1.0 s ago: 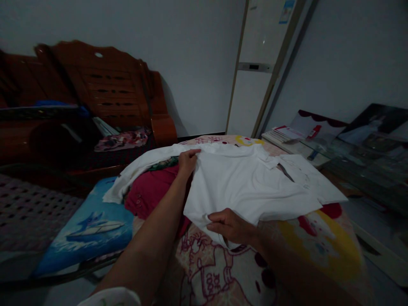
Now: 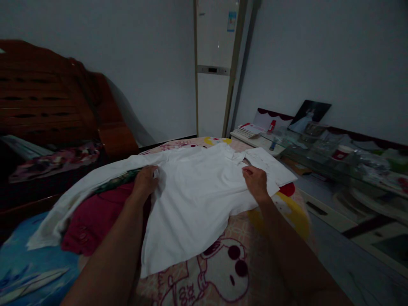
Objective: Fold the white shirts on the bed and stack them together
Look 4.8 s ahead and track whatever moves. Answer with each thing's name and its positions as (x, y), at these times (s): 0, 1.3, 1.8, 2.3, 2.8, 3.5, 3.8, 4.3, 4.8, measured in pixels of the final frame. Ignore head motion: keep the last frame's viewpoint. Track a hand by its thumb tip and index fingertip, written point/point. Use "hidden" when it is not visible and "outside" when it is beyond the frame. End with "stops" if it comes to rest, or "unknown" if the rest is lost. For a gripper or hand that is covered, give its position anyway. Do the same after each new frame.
white short-sleeved collared shirt: (196, 189) (198, 184) (202, 184) stops
left hand: (157, 178)/(160, 168) (231, 208)/(233, 209) (237, 217)/(239, 213) (229, 204)/(230, 204) (231, 214)/(234, 209) (228, 208)/(233, 210) (220, 205)/(229, 203) (232, 211)/(232, 216) (230, 211)/(232, 212)
right hand: (244, 172)/(241, 171) (267, 181)/(264, 179) (262, 177)/(261, 176) (262, 175)/(263, 177) (262, 177)/(263, 177) (265, 177)/(264, 179) stops

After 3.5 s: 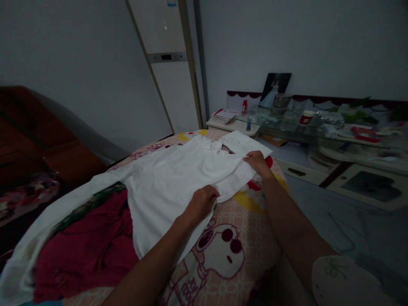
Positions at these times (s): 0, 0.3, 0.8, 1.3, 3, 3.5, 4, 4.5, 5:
white short-sleeved collared shirt: (184, 181) (184, 181) (184, 181) (184, 180) (191, 184) (194, 185) stops
left hand: (214, 198)/(219, 198) (206, 197)/(214, 193) (218, 200)/(219, 204) (216, 200)/(219, 201) (212, 196)/(211, 181) stops
right hand: (244, 159)/(244, 160) (244, 159)/(244, 161) (244, 159)/(244, 161) (244, 161)/(245, 162) (210, 159)/(207, 156) (218, 146)/(218, 143) (218, 142)/(217, 140) (229, 139)/(230, 143) (233, 153)/(231, 154)

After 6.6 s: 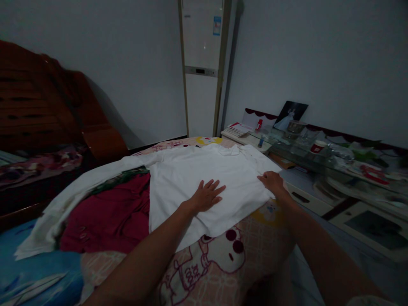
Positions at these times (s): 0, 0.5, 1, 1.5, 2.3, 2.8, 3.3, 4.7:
left hand: (221, 198)/(225, 188) (224, 200)/(226, 196) (235, 221)/(236, 220) (225, 201)/(227, 202) (159, 226)/(154, 208) (144, 233)/(149, 220) (223, 226)/(227, 216) (151, 182)/(156, 178)
right hand: (259, 175)/(263, 180) (261, 172)/(264, 174) (269, 186)/(271, 187) (264, 180)/(266, 182) (217, 190)/(217, 193) (216, 193)/(219, 197) (228, 181)/(231, 186) (180, 210)/(178, 214)

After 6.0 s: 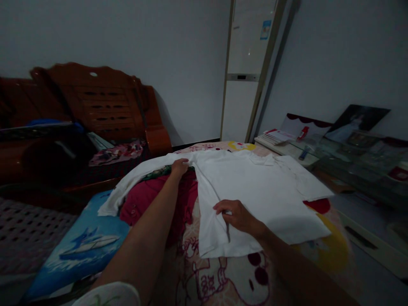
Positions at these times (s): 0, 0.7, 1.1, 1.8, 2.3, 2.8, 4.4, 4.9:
white short-sleeved collared shirt: (249, 189) (252, 190) (256, 190) stops
left hand: (189, 165)/(189, 160) (209, 147)/(210, 140) (224, 145)/(224, 136) (226, 156)/(225, 146) (220, 168)/(224, 167) (228, 179)/(228, 171) (235, 177)/(231, 170) (228, 166)/(228, 166)
right hand: (226, 216)/(217, 217) (236, 215)/(226, 214) (241, 220)/(232, 222) (240, 221)/(233, 222) (239, 219)/(231, 220) (239, 216)/(232, 219) (233, 224)/(235, 225) (232, 224)/(235, 225)

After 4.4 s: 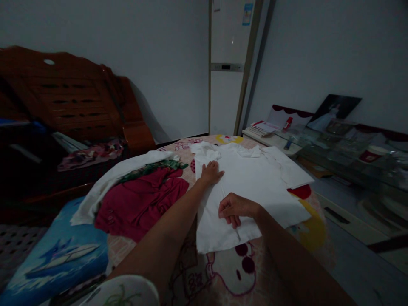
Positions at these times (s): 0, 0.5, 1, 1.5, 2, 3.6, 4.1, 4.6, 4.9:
white short-sleeved collared shirt: (242, 184) (242, 185) (241, 185) (240, 186) (241, 187) (226, 186) stops
left hand: (222, 171)/(218, 164) (215, 161)/(215, 160) (219, 164)/(218, 163) (225, 170)/(220, 162) (224, 170)/(220, 162) (253, 164)/(254, 154) (231, 161)/(230, 151) unknown
right hand: (219, 218)/(222, 219) (219, 219)/(221, 219) (217, 218)/(221, 219) (274, 180)/(273, 182) (284, 190)/(288, 188) (247, 205)/(239, 200) (247, 207)/(237, 204) (242, 210)/(233, 206) (237, 207)/(233, 202)

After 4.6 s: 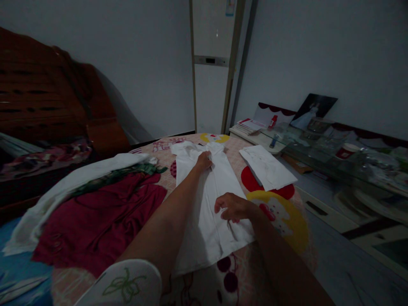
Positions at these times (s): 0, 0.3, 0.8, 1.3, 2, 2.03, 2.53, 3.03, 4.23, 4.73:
right hand: (226, 218)/(217, 214) (221, 216)/(216, 210) (244, 191)/(248, 195) (248, 210)/(246, 200) (260, 222)/(251, 208) (261, 222)/(253, 208) (266, 229)/(258, 226) (237, 196)/(231, 192) (222, 192)/(220, 190) (222, 192)/(220, 191)

